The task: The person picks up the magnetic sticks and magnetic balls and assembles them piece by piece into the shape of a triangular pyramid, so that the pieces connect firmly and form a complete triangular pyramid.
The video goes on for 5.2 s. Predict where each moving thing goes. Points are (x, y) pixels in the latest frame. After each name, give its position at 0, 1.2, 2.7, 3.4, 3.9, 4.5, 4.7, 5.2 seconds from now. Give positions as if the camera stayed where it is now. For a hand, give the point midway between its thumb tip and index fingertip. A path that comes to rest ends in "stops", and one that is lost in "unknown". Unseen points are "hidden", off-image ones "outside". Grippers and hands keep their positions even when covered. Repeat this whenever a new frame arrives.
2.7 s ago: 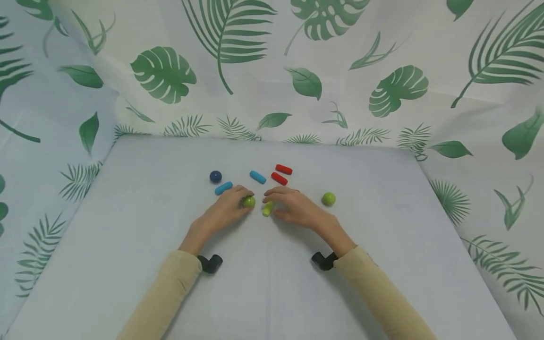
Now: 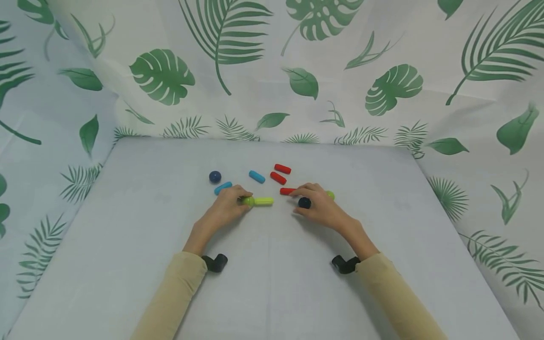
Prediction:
lime green magnetic stick: (264, 201) (264, 200) (264, 203) (263, 205) (261, 208) (255, 211) stops
dark blue magnetic ball: (304, 202) (295, 203) (279, 205) (277, 210) (276, 216) (265, 225) stops
red magnetic stick: (288, 191) (288, 191) (286, 191) (286, 192) (285, 192) (273, 196) (269, 196) (260, 198)
right hand: (301, 204) (299, 206) (295, 191) (298, 191) (295, 193) (285, 196) (281, 196) (272, 197)

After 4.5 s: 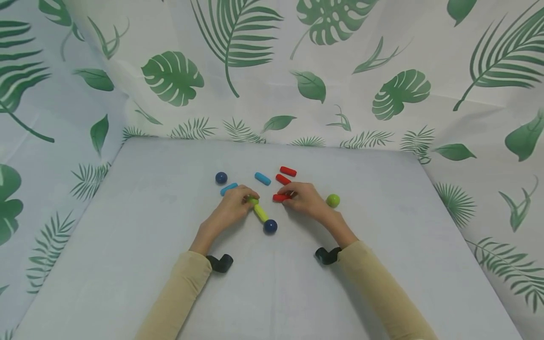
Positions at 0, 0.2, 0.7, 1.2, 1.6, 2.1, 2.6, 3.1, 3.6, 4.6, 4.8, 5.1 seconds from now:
red magnetic stick: (280, 197) (276, 197) (267, 199) stops
green magnetic ball: (333, 200) (333, 200) (333, 200) (333, 200) (333, 200) (333, 200) (333, 200) (333, 200) (333, 201) (305, 194) (298, 193) (289, 192)
right hand: (290, 198) (286, 198) (278, 198) (283, 197) (292, 196) (301, 190) (321, 190) (335, 195) (341, 199) (311, 193) (304, 192) (295, 192)

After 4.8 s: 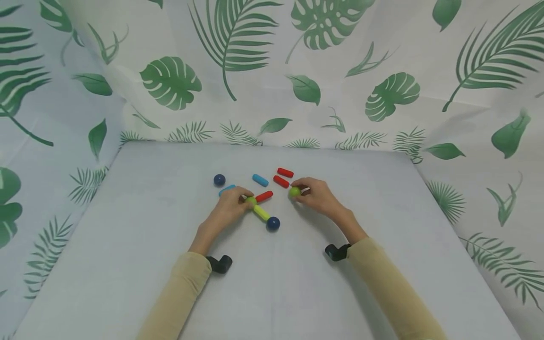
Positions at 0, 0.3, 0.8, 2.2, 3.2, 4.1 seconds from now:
dark blue magnetic ball: (273, 224) (273, 223) (272, 224) (278, 220) (281, 216) (282, 214)
green magnetic ball: (295, 193) (286, 192) (275, 191) (268, 188) stops
red magnetic stick: (281, 181) (281, 181) (281, 181) (281, 185) (273, 195) (272, 197)
right hand: (301, 192) (292, 192) (282, 191) (292, 185) (282, 194) (282, 198)

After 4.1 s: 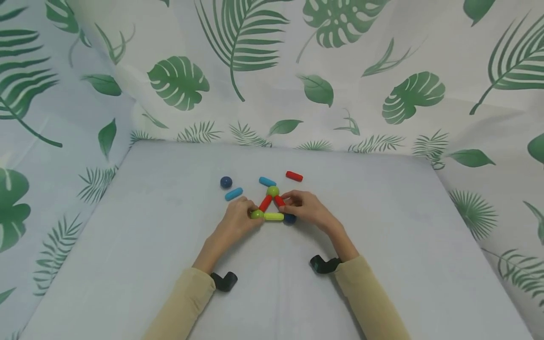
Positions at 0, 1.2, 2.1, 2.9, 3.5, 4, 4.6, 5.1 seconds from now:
light blue magnetic stick: (234, 194) (239, 193) (267, 190) (274, 191) stops
light blue magnetic stick: (267, 181) (267, 181) (267, 181) (267, 181) (267, 181) (266, 185) (262, 188) (264, 200)
left hand: (271, 215) (247, 193) (278, 191) (273, 186) (272, 181) (279, 187) (274, 190) (275, 198)

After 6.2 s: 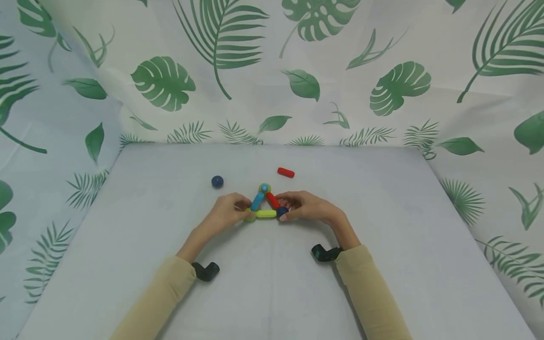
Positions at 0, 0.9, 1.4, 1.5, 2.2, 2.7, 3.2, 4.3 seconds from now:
red magnetic stick: (286, 172) (286, 172) (286, 172) (284, 173) (283, 173) (283, 178) (278, 191) (271, 199)
right hand: (287, 208) (298, 186) (300, 167) (298, 168) (291, 174) (291, 180) (288, 192) (282, 199)

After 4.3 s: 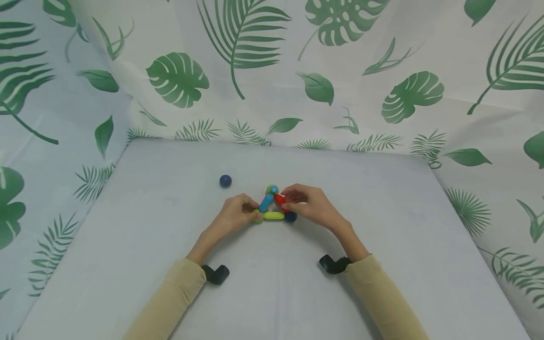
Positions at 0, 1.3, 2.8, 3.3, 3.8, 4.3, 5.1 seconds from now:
dark blue magnetic ball: (225, 180) (225, 181) (263, 185) (275, 191) stops
left hand: (270, 212) (236, 181) (276, 185) (289, 192) (290, 195) (291, 195) (284, 199)
right hand: (292, 201) (295, 213) stops

